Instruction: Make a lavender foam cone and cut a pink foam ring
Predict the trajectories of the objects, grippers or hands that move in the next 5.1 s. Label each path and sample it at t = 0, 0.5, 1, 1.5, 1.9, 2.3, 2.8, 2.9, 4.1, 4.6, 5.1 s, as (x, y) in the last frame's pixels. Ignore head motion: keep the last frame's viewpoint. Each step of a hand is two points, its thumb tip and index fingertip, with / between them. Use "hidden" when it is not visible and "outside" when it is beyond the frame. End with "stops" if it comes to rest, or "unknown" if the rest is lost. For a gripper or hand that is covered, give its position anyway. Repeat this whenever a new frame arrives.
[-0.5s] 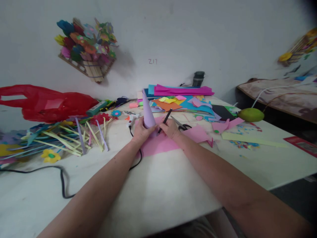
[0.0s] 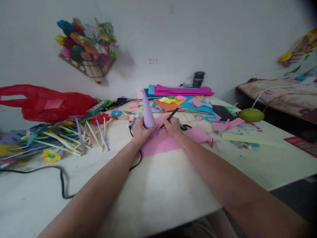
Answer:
black pen: (169, 118) (164, 115) (160, 111) (171, 112) (162, 128) (157, 131) (157, 131) (158, 131) (154, 129) (168, 119) (148, 135)
left hand: (158, 125)/(149, 118) (156, 126)/(149, 119) (156, 126)/(149, 119) (153, 120)/(147, 116) (138, 113)/(142, 113) (154, 115)/(146, 106) (154, 116)/(148, 109) stops
right hand: (163, 120)/(163, 123) (157, 116)/(157, 121) (152, 117)/(154, 121) (165, 114)/(166, 119) (155, 129)/(157, 132) (150, 133)/(150, 135) (150, 133)/(150, 136) (151, 133)/(151, 136) (149, 130)/(151, 134) (161, 119)/(162, 124) (144, 135)/(144, 135)

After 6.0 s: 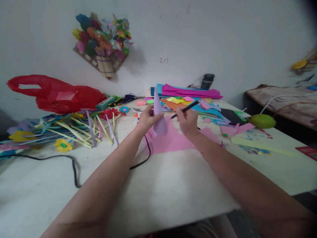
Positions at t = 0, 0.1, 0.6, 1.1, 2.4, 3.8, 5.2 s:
lavender foam cone: (158, 114) (158, 113) (148, 110) (150, 113) (141, 118) (134, 117) (160, 116)
black pen: (185, 109) (188, 106) (195, 119) (193, 121) (197, 120) stops
pink foam sheet with hole: (171, 139) (171, 139) (171, 139) (171, 139) (165, 134) (169, 135) (172, 137)
left hand: (164, 114)/(158, 108) (164, 113)/(158, 107) (146, 103)/(141, 103) (141, 105)/(141, 106) (133, 112)/(133, 113) (124, 112)/(124, 111) (162, 111)/(155, 106)
right hand: (177, 108)/(175, 114) (182, 104)/(180, 109) (197, 120)/(195, 116) (199, 121)/(196, 119) (169, 147)/(165, 147) (167, 135)/(173, 140) (165, 126)/(165, 112)

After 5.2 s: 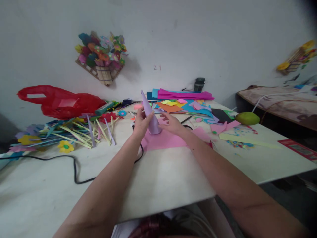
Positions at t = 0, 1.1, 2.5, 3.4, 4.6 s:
lavender foam cone: (150, 116) (195, 106) (180, 104) (179, 109) (179, 109)
white hot glue gun: (135, 119) (135, 119) (139, 112) (168, 107) (168, 117)
left hand: (154, 112)/(148, 108) (138, 125)/(131, 122) (139, 117)/(136, 118) (151, 116)/(152, 117) (156, 136)/(147, 124)
right hand: (159, 126)/(158, 114) (187, 111)/(196, 109) (181, 109)/(188, 103) (160, 113)/(161, 110) (161, 121)/(166, 122)

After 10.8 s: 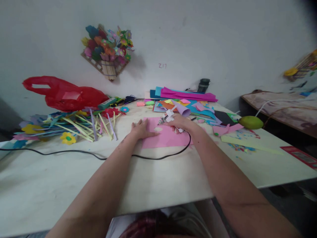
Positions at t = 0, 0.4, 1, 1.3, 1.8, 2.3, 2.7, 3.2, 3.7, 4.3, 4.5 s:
right hand: (164, 125)/(170, 125) (165, 125)/(169, 124) (160, 126)/(167, 126) (159, 127)/(166, 127) (163, 124)/(167, 123) (162, 125)/(167, 125) (159, 126)/(166, 128) (162, 129)/(166, 128) (162, 128)/(165, 126) (157, 128)/(163, 127) (157, 128)/(163, 127)

